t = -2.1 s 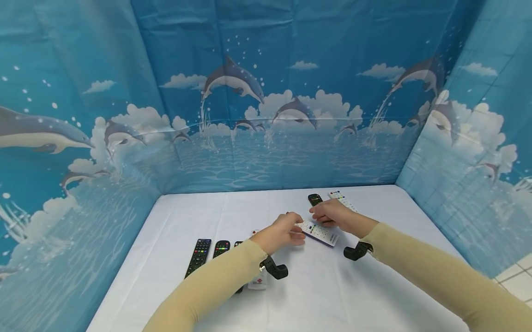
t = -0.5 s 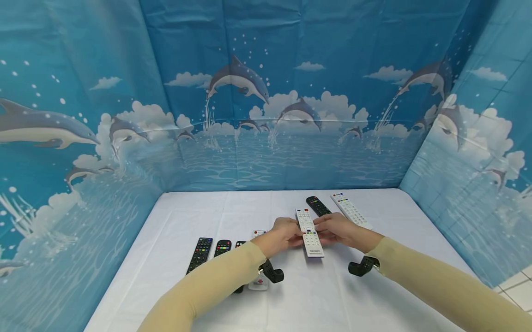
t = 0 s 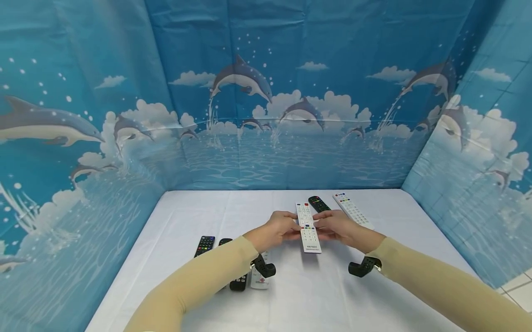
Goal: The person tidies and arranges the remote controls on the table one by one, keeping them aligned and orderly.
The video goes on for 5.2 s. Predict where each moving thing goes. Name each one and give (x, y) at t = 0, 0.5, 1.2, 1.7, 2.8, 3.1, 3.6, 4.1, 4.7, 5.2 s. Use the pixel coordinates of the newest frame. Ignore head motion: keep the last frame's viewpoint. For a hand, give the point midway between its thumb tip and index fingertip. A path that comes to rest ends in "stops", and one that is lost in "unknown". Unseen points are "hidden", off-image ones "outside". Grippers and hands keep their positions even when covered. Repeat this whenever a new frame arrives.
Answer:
white rectangular remote with red button: (308, 227) (303, 227) (290, 239) (286, 251) (284, 261) stops
left hand: (309, 223) (304, 223) (290, 231) (286, 247) (287, 248) (287, 244) (286, 244) (292, 230) (300, 206) (311, 196)
right hand: (322, 220) (318, 220) (306, 231) (302, 242) (300, 250) (300, 250) (300, 250) (304, 242) (315, 219) (331, 201)

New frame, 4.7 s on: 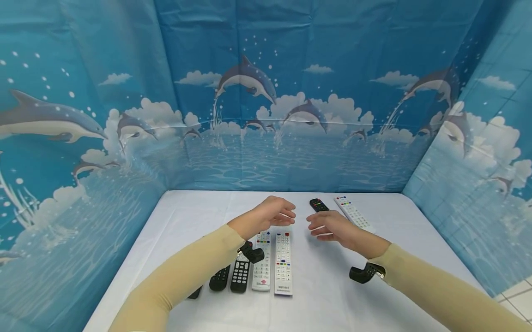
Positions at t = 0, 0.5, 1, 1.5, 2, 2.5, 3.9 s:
small black rounded remote: (321, 207) (321, 207) (321, 207) (327, 214) (325, 217) (323, 214) (306, 225)
left hand: (303, 207) (313, 198) (319, 203) (323, 211) (325, 215) (324, 212) (309, 221)
right hand: (317, 221) (333, 204) (340, 200) (341, 210) (339, 216) (338, 213) (324, 220)

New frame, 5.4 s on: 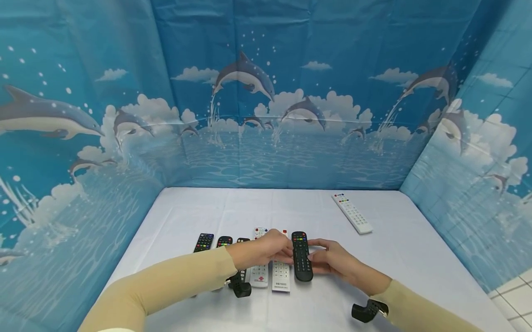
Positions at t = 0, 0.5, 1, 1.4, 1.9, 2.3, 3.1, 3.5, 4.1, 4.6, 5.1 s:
white remote with colored buttons: (352, 213) (352, 213) (352, 213) (352, 213) (352, 213) (352, 213) (361, 217) (362, 222) (366, 223) (366, 228) (374, 242)
left hand: (301, 248) (303, 248) (303, 247) (307, 231) (326, 196) (341, 208) (358, 223) (356, 221) (357, 219) (352, 222) (347, 230)
right hand: (316, 249) (319, 254) (318, 254) (324, 243) (352, 211) (374, 204) (370, 220) (370, 220) (371, 220) (365, 221) (359, 228)

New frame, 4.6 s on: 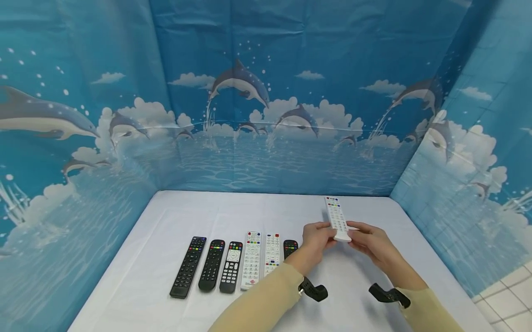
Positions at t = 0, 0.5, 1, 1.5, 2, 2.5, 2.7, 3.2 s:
white remote with colored buttons: (338, 219) (333, 224) (321, 241) (317, 256) (315, 261) stops
left hand: (343, 226) (337, 234) (326, 253) (323, 269) (325, 279) (327, 275) (328, 275) (321, 267)
right hand: (355, 225) (349, 232) (339, 250) (336, 267) (335, 270) (334, 270) (334, 272) (338, 272)

